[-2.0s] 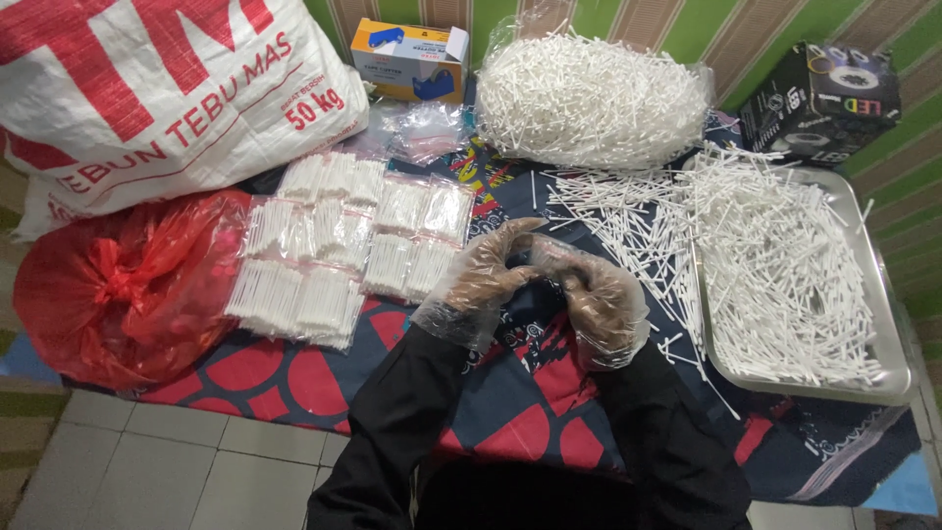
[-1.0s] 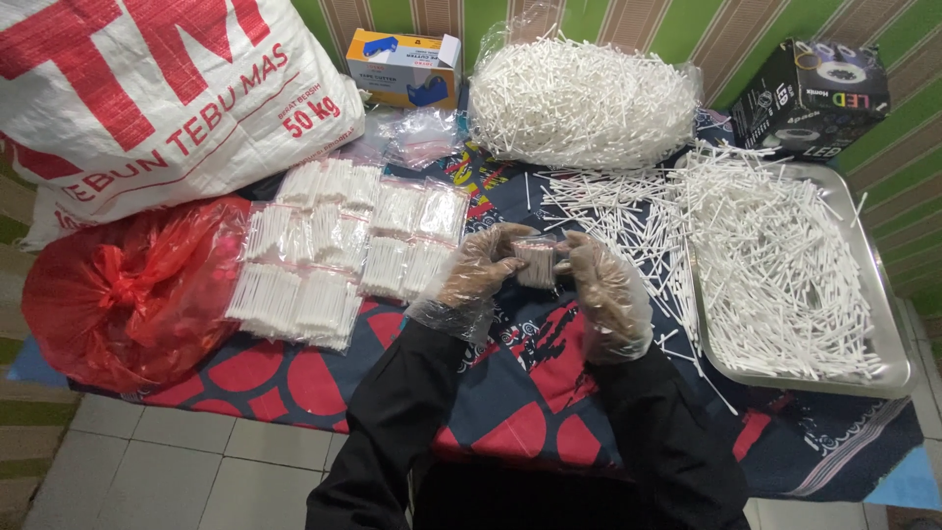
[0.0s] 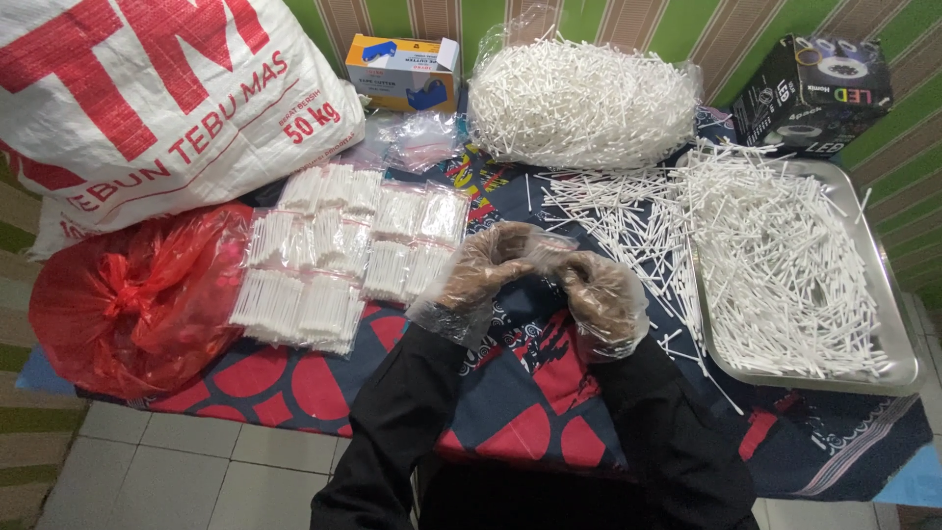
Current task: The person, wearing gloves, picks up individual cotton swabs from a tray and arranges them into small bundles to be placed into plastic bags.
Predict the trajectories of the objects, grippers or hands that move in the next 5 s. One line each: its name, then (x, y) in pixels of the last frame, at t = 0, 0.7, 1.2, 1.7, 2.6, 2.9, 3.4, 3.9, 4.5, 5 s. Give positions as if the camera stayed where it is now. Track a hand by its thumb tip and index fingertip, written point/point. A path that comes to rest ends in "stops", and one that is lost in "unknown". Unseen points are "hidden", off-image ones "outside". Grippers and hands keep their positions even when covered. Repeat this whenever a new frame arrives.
small zip bag of cotton swabs: (543, 256) (538, 267) (542, 274) (543, 274) (534, 258) (530, 263) (524, 273) (531, 275) (526, 284) (532, 283)
left hand: (542, 266)/(538, 222) (535, 265)/(541, 243) (545, 270)/(551, 263) (550, 276)/(553, 269) (538, 260)/(527, 233) (531, 252)/(523, 238) (535, 259)/(529, 238) (542, 262)/(537, 236) stops
right hand: (550, 262)/(546, 258) (544, 274)/(543, 266) (546, 280)/(544, 255) (541, 279)/(535, 268) (535, 279)/(541, 263) (535, 283)/(539, 264) (532, 291)/(537, 268) (528, 295)/(532, 280) (530, 291)/(533, 289) (527, 308)/(523, 281)

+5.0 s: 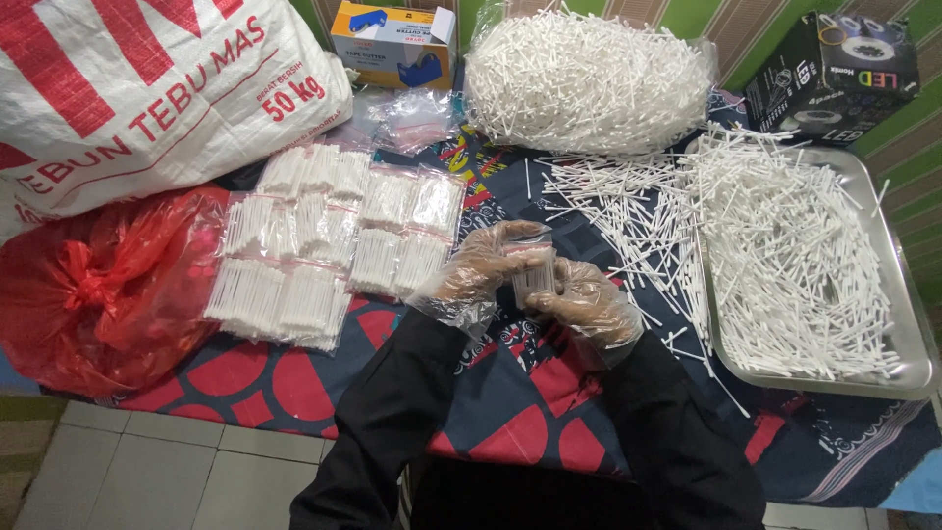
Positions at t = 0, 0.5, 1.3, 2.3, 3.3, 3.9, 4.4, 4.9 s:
small zip bag of cotton swabs: (533, 274) (532, 278) (543, 296) (545, 297) (563, 304) (556, 287) (546, 271) (474, 215)
left hand: (547, 260)/(543, 227) (544, 262)/(540, 220) (552, 266)/(546, 260) (550, 264)/(541, 262) (560, 269)/(551, 275) (553, 252)/(541, 261) (527, 238)/(531, 246) (483, 178)/(481, 179)
right hand: (528, 299)/(523, 271) (551, 277)/(550, 262) (551, 262)/(556, 258) (534, 278)/(540, 287) (577, 267)/(573, 271) (564, 291)/(561, 277) (564, 297)/(566, 278) (490, 233)/(504, 223)

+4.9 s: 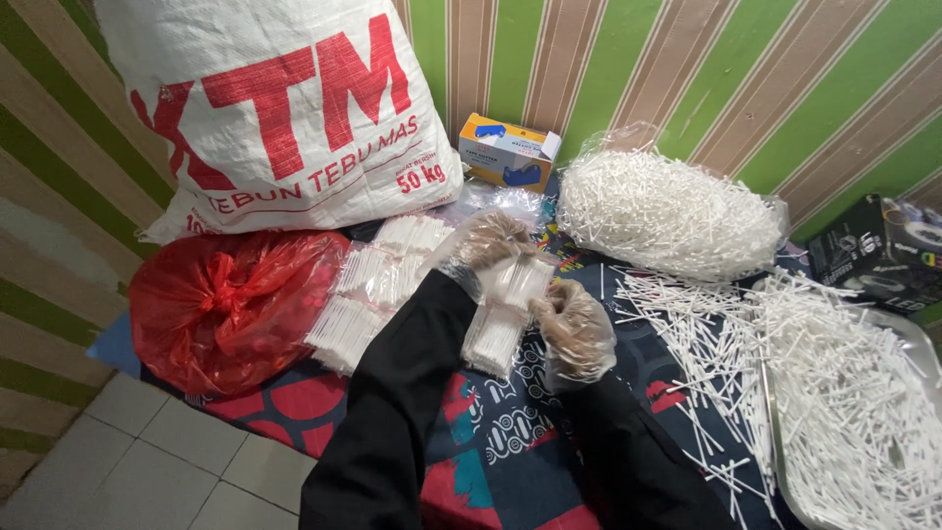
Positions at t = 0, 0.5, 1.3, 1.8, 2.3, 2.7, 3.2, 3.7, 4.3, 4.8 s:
small zip bag of cotton swabs: (520, 280) (516, 296) stops
small bundle of cotton swabs: hidden hidden hidden hidden hidden hidden (732, 404) (668, 387) (644, 386) (666, 374)
left hand: (538, 248)/(535, 249) (530, 248)/(523, 242) (505, 237)/(522, 244) (611, 335)/(622, 329) (633, 381)/(643, 360) (638, 391)/(652, 374) (627, 400)/(653, 380) (675, 386)/(676, 380) (657, 377)/(655, 375) (679, 377)/(680, 375)
right hand: (530, 300)/(544, 294) (527, 316)/(536, 303) (549, 321)/(558, 308) (634, 321)/(656, 316) (675, 387)/(681, 379) (702, 404)/(706, 406) (721, 423)/(730, 430) (664, 385)/(665, 382) (642, 387)/(650, 398) (677, 375)/(690, 365)

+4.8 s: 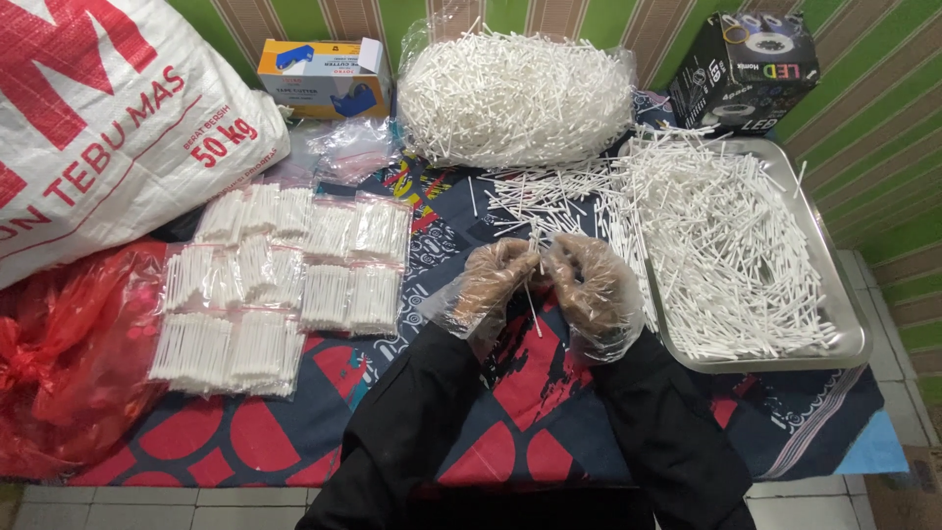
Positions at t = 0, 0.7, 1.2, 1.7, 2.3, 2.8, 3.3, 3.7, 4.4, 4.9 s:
small bundle of cotton swabs: (533, 253) (541, 248) (542, 252) (536, 251) (543, 256) (531, 251) (513, 249) (515, 240) (545, 250) (524, 233)
left hand: (542, 253)/(545, 250) (549, 256)/(553, 253) (545, 257)/(552, 254) (550, 258)/(548, 258) (561, 265)/(560, 261) (540, 246)/(544, 252) (527, 246)/(529, 248) (532, 243)/(534, 245) (535, 257)/(542, 251) (525, 247)/(532, 240)
right hand: (543, 250)/(552, 237) (541, 251)/(551, 249) (561, 246)/(571, 234) (565, 240)/(571, 240) (543, 246)/(560, 240) (537, 258)/(537, 251) (521, 279)/(515, 271) (535, 270)/(535, 264) (553, 252)/(553, 244) (545, 255)/(541, 236)

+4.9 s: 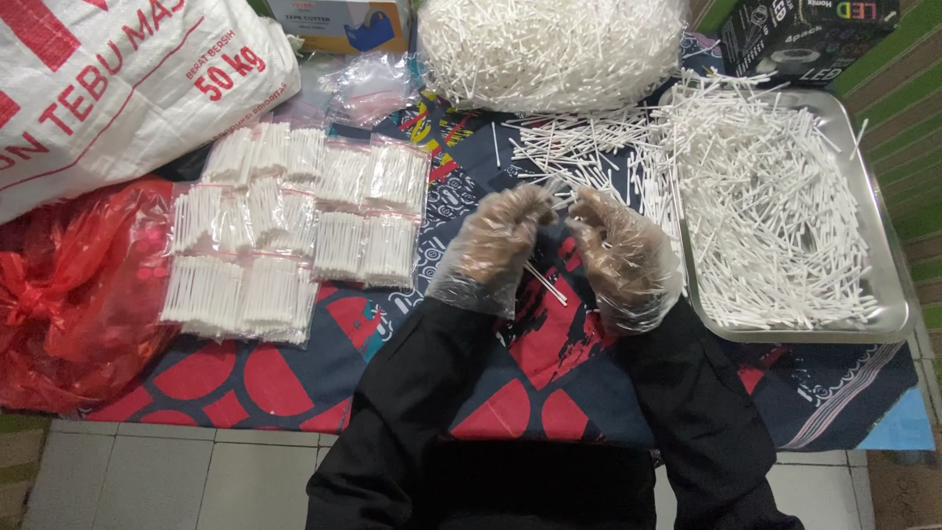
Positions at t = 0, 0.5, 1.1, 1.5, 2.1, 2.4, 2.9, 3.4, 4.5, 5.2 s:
small bundle of cotton swabs: (552, 197) (515, 179) (541, 211) (537, 228) (512, 215) (511, 217) (511, 224) (508, 220) (531, 236) (508, 305)
left hand: (551, 213)/(559, 205) (532, 193)/(543, 191) (543, 217)/(557, 216) (541, 228)/(546, 230) (531, 212)/(535, 205) (532, 210)/(534, 206) (527, 210)/(529, 206) (533, 206)/(533, 202) (558, 234)/(560, 206) (514, 326)/(518, 270)
right hand: (573, 223)/(570, 201) (550, 248)/(545, 242) (572, 221)/(566, 213) (552, 223)/(544, 192) (568, 253)/(565, 244) (579, 259)/(580, 259) (573, 238)/(571, 230) (581, 236)/(580, 246) (533, 231)/(538, 206) (569, 269)/(553, 262)

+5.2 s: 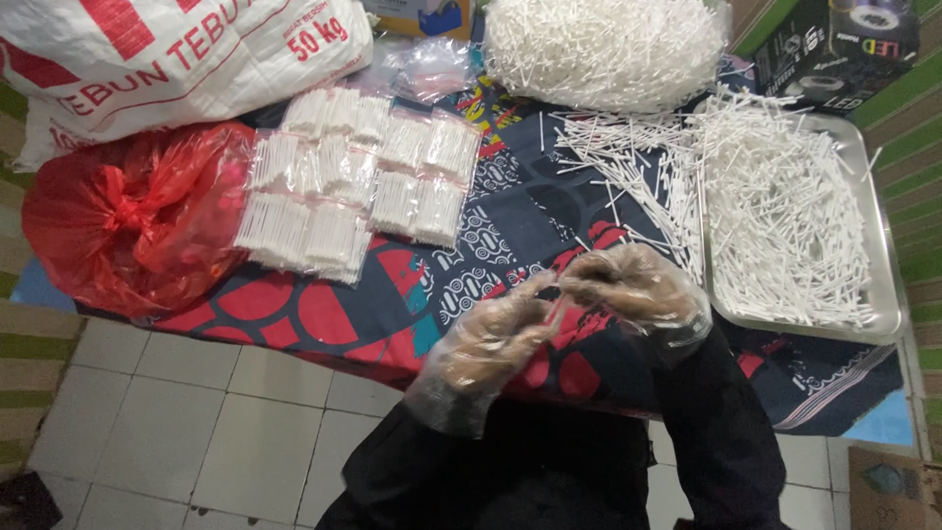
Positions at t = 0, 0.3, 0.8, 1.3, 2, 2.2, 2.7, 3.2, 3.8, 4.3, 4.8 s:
small bundle of cotton swabs: (558, 306) (502, 316) (485, 309) (491, 311) (544, 328) stops
pinch of white cotton swabs: hidden hidden hidden hidden hidden hidden hidden (650, 224) (667, 210) (646, 211) (614, 213)
left hand: (545, 330)/(554, 276) (485, 321)/(493, 306) (488, 311)/(469, 289) (497, 316)/(499, 290) (485, 316)/(491, 286) (482, 302)/(486, 279) (573, 280)/(591, 277) (602, 227)/(633, 220) (602, 205)/(611, 202) (615, 214)/(612, 198) (622, 219)/(624, 210)
right hand: (603, 281)/(588, 273) (504, 289)/(497, 287) (505, 330)/(506, 297) (507, 334)/(504, 310) (534, 323)/(536, 297) (595, 287)/(596, 270) (658, 248)/(662, 230) (650, 238)/(655, 237) (663, 197)/(664, 205) (645, 197)/(650, 196) (623, 205)/(627, 207)

